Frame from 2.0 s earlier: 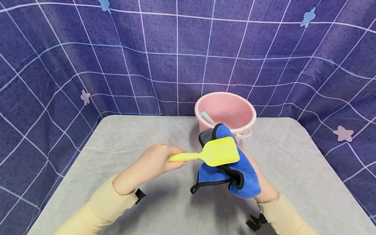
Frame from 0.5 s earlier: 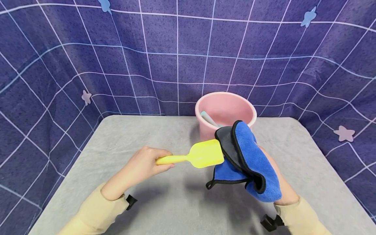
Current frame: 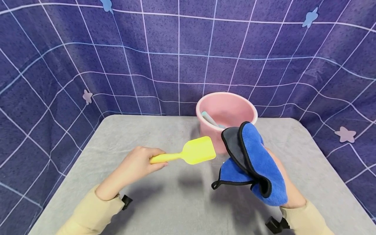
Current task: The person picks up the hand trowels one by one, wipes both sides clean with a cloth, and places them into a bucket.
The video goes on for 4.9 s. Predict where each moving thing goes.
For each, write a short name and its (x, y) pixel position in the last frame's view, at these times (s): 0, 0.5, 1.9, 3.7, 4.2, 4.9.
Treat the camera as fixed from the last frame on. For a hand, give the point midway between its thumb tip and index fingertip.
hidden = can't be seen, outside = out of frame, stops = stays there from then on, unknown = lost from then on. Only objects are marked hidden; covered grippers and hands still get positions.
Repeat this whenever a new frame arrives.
yellow plastic trowel: (190, 153) (192, 138) (212, 139) (203, 148) (199, 151) (191, 153)
blue and gray cloth with black trim: (251, 164) (239, 175) (211, 159) hidden hidden (245, 159)
left hand: (163, 163) (163, 151) (180, 151) (165, 160) (161, 162) (154, 163)
right hand: (252, 160) (234, 155) (218, 142) unknown

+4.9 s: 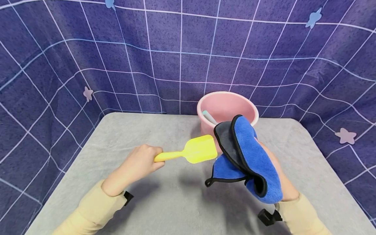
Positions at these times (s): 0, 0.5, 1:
yellow plastic trowel: (192, 152) (186, 145) (188, 133)
blue and gray cloth with black trim: (247, 159) (249, 160) (239, 167)
left hand: (155, 162) (149, 156) (148, 145)
right hand: (247, 152) (254, 147) (235, 146)

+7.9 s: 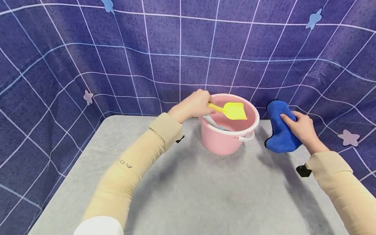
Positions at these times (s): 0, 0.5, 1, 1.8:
yellow plastic trowel: (229, 111) (233, 117) (227, 126) hidden
blue and gray cloth with black trim: (281, 129) (280, 136) (271, 143) hidden
left hand: (209, 111) (215, 114) (215, 121) unknown
right hand: (281, 117) (277, 126) (267, 133) unknown

